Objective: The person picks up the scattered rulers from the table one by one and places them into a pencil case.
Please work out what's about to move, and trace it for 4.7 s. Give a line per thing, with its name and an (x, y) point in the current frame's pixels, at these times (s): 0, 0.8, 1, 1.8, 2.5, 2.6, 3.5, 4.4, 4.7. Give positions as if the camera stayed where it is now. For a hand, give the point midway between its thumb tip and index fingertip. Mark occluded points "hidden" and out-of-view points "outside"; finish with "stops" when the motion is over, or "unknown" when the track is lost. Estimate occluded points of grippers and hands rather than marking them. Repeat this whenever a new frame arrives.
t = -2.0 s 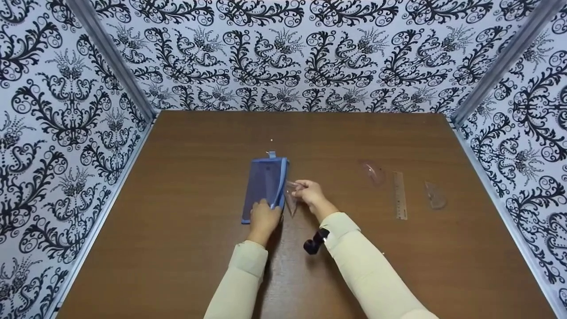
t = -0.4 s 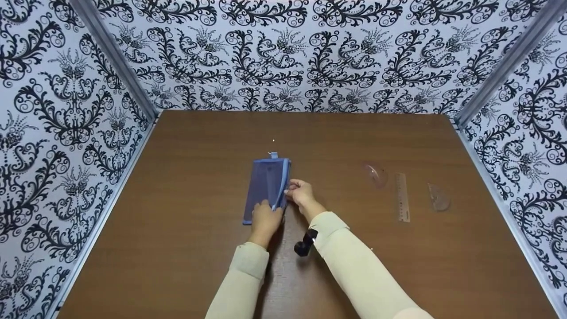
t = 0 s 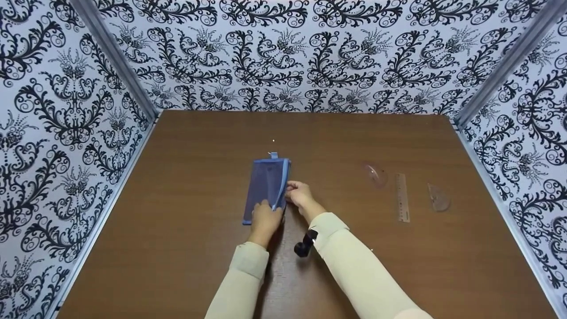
right hand: (288, 191) (287, 194) (287, 194) (286, 195) (286, 192) (287, 191) (298, 183) (313, 176) (319, 174)

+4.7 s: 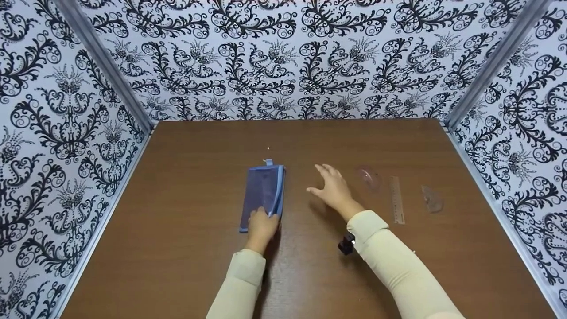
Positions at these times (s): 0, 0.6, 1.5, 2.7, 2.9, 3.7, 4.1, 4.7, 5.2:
right hand: (313, 180) (326, 177) (346, 169) (368, 167) (371, 168) (377, 171) (378, 173) stops

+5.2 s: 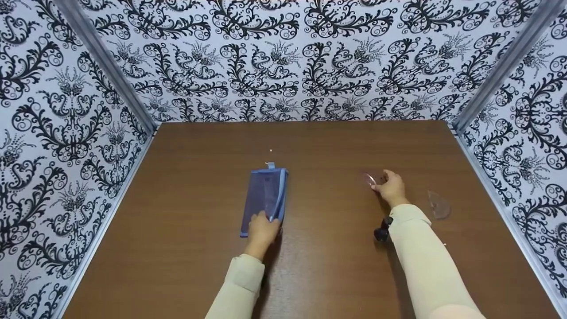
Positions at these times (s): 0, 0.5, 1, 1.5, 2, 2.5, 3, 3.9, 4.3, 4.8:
pink transparent set square: (374, 180) (373, 180) (372, 182) (372, 184) (370, 184) (370, 185) (367, 183) (359, 182) (355, 182) (351, 183)
right hand: (381, 181) (380, 181) (379, 184) (379, 186) (377, 185) (375, 187) (373, 184) (366, 183) (362, 184) (357, 184)

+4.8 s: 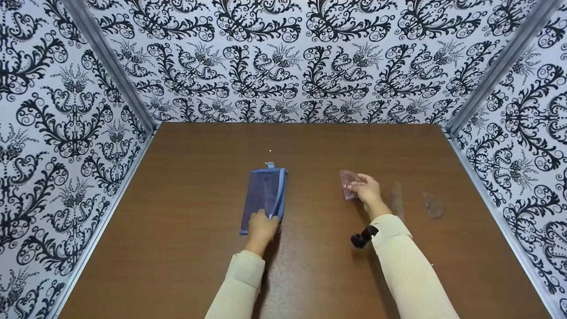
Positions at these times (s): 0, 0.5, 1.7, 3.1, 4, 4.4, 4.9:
pink transparent set square: (349, 183) (343, 184) (326, 190) (303, 196) (294, 199) (290, 200) (285, 202)
right hand: (354, 184) (350, 185) (332, 190) (309, 196) (296, 198) (291, 199) (287, 201)

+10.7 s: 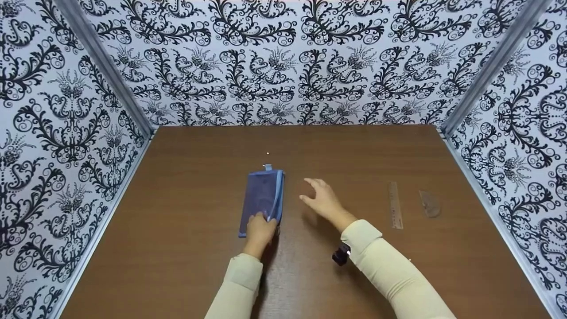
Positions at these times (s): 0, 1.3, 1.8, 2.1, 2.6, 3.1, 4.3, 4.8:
right hand: (304, 190) (333, 190) (347, 189) (355, 189) (371, 190) (385, 193) (399, 200) (401, 205)

